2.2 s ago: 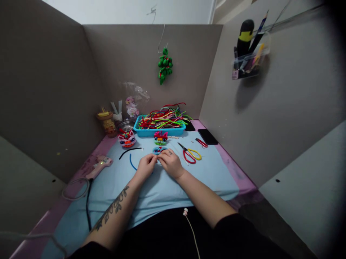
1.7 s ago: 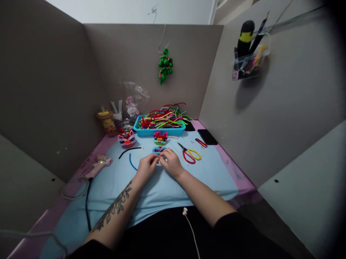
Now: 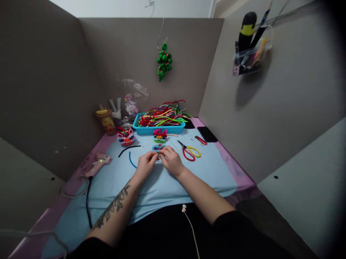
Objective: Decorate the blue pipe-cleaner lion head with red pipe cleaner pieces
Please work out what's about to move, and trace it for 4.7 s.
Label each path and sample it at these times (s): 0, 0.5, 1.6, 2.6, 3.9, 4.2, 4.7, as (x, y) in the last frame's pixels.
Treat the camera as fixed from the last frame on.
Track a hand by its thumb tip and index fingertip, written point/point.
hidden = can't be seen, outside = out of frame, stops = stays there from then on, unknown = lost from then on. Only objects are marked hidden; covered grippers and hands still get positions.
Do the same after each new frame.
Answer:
right hand: (161, 154)/(158, 154) (160, 157)/(157, 158) (160, 158)/(158, 160) (178, 145)/(177, 150) (161, 157)/(161, 160) (162, 157)/(160, 160) (164, 155)/(164, 158)

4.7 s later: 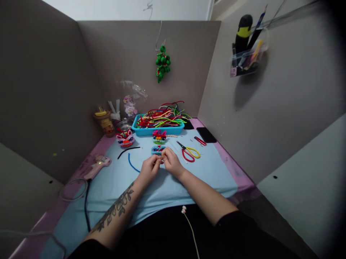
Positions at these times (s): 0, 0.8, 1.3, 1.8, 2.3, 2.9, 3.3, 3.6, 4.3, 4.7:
small red pipe cleaner piece: (162, 158) (157, 154) (145, 152) (156, 156) (156, 156) (154, 154) (141, 150) (140, 149) (150, 152) (151, 154)
left hand: (161, 160)/(162, 163) (157, 157)/(156, 154) (142, 148)/(142, 149) (157, 158)/(156, 161) (156, 156)/(159, 159) (153, 153)/(153, 156) (142, 149)/(139, 147) (141, 149)/(138, 146) (150, 152)/(148, 151) (150, 152)/(149, 152)
right hand: (163, 156)/(164, 159) (179, 146)/(180, 137) (158, 162)/(157, 162) (157, 158)/(155, 158) (159, 156)/(157, 156) (159, 157)/(156, 155) (159, 161)/(156, 161) (161, 162)/(156, 162) (159, 156)/(155, 157) (158, 158)/(154, 159)

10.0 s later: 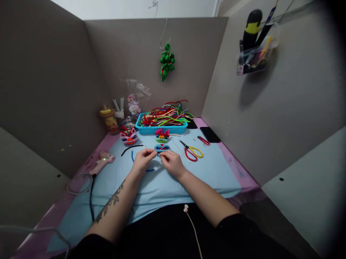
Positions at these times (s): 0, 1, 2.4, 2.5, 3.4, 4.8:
small red pipe cleaner piece: (158, 153) (158, 152) (167, 149) (167, 148) (162, 151) (162, 153)
left hand: (158, 153)/(155, 154) (157, 152)/(157, 152) (164, 157)/(164, 160) (162, 155)/(162, 158) (161, 153)/(161, 158) (160, 154)/(160, 154)
right hand: (162, 156)/(158, 157) (162, 156)/(160, 157) (169, 146)/(169, 145) (170, 146)/(171, 147) (163, 150)/(164, 150) (164, 153)/(162, 156)

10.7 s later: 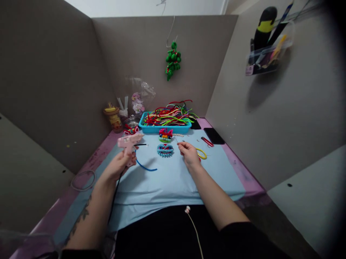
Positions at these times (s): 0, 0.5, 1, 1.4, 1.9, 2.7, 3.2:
pink hot glue gun: (129, 142) (146, 147) stops
left hand: (131, 152)/(135, 150) (151, 153)/(152, 152) (152, 157)/(147, 162) stops

